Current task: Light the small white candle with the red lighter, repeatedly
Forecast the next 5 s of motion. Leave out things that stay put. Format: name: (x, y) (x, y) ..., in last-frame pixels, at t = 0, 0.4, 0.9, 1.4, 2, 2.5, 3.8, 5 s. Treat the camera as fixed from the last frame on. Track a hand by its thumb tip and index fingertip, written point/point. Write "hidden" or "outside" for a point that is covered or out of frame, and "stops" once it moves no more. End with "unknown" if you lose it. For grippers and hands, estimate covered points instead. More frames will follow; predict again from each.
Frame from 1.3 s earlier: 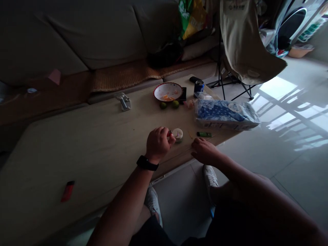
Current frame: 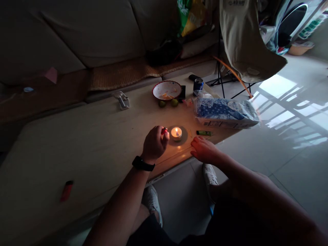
red lighter: (165, 131) (152, 136) (149, 140) (149, 140) (153, 139) (154, 139) (171, 134) (136, 134)
left hand: (168, 132)/(166, 134) (155, 135)/(156, 140) (151, 141)/(150, 143) (152, 141)/(151, 142) (157, 139)/(155, 141) (157, 138)/(153, 142) (174, 134)/(171, 136) (138, 134)/(139, 139)

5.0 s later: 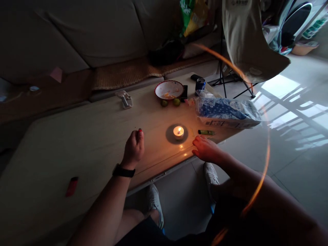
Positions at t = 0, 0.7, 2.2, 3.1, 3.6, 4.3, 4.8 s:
red lighter: (139, 132) (138, 133) (147, 134) (161, 135) (172, 131) (171, 131) (143, 129)
left hand: (141, 132)/(142, 137) (140, 133)/(141, 138) (150, 134)/(148, 138) (164, 135)/(162, 138) (174, 132)/(172, 134) (174, 131)/(170, 133) (145, 130)/(145, 135)

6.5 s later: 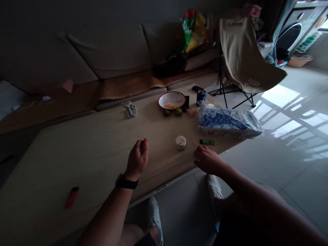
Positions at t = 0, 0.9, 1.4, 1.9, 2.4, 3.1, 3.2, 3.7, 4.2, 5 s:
red lighter: (145, 142) (158, 142) (164, 143) (170, 141) (175, 142) (164, 137) (162, 139) (172, 141) (176, 141) (176, 141)
left hand: (147, 142)/(147, 147) (161, 142)/(159, 145) (167, 142)/(164, 146) (172, 142)/(170, 144) (177, 143)/(175, 145) (167, 139)/(167, 141) (165, 140)/(165, 142) (174, 143)/(172, 144) stops

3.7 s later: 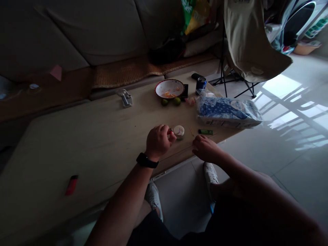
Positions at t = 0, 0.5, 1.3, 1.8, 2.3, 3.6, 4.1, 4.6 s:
red lighter: (170, 131) (174, 131) (174, 131) (174, 132) (164, 127) (144, 135) (147, 135) (156, 133)
left hand: (172, 133)/(170, 134) (175, 133)/(172, 135) (175, 133)/(172, 135) (176, 134)/(172, 135) (167, 128)/(166, 131) (148, 135)/(145, 139) (149, 136)/(148, 138) (161, 133)/(158, 136)

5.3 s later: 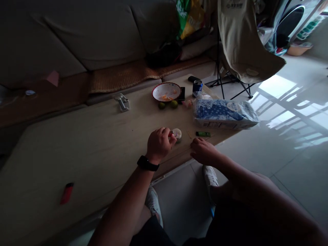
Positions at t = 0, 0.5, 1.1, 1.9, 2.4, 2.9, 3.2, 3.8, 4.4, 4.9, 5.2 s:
red lighter: (171, 135) (171, 135) (150, 130) (137, 136) (139, 137) (147, 138) (160, 137) (170, 135) (171, 136) (149, 131) (140, 133)
left hand: (173, 135)/(170, 137) (174, 135)/(170, 138) (153, 132)/(152, 136) (140, 137)/(139, 142) (142, 138)/(141, 143) (151, 138)/(149, 141) (163, 136)/(160, 139) (173, 135)/(169, 138) (174, 137)/(170, 138) (150, 132)/(152, 135) (142, 134)/(143, 139)

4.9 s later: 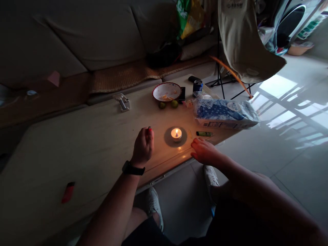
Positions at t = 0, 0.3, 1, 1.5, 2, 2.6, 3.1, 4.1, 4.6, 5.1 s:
red lighter: (149, 131) (140, 133) (142, 137) (145, 137) (161, 136) (170, 135) (172, 134) (143, 132) (144, 136) (148, 135)
left hand: (151, 131)/(152, 135) (143, 133)/(143, 139) (146, 137)/(144, 140) (148, 137)/(147, 140) (164, 135)/(161, 139) (171, 135)/(169, 138) (175, 135)/(171, 138) (145, 132)/(146, 138) (148, 134)/(146, 139) (151, 136)/(150, 139)

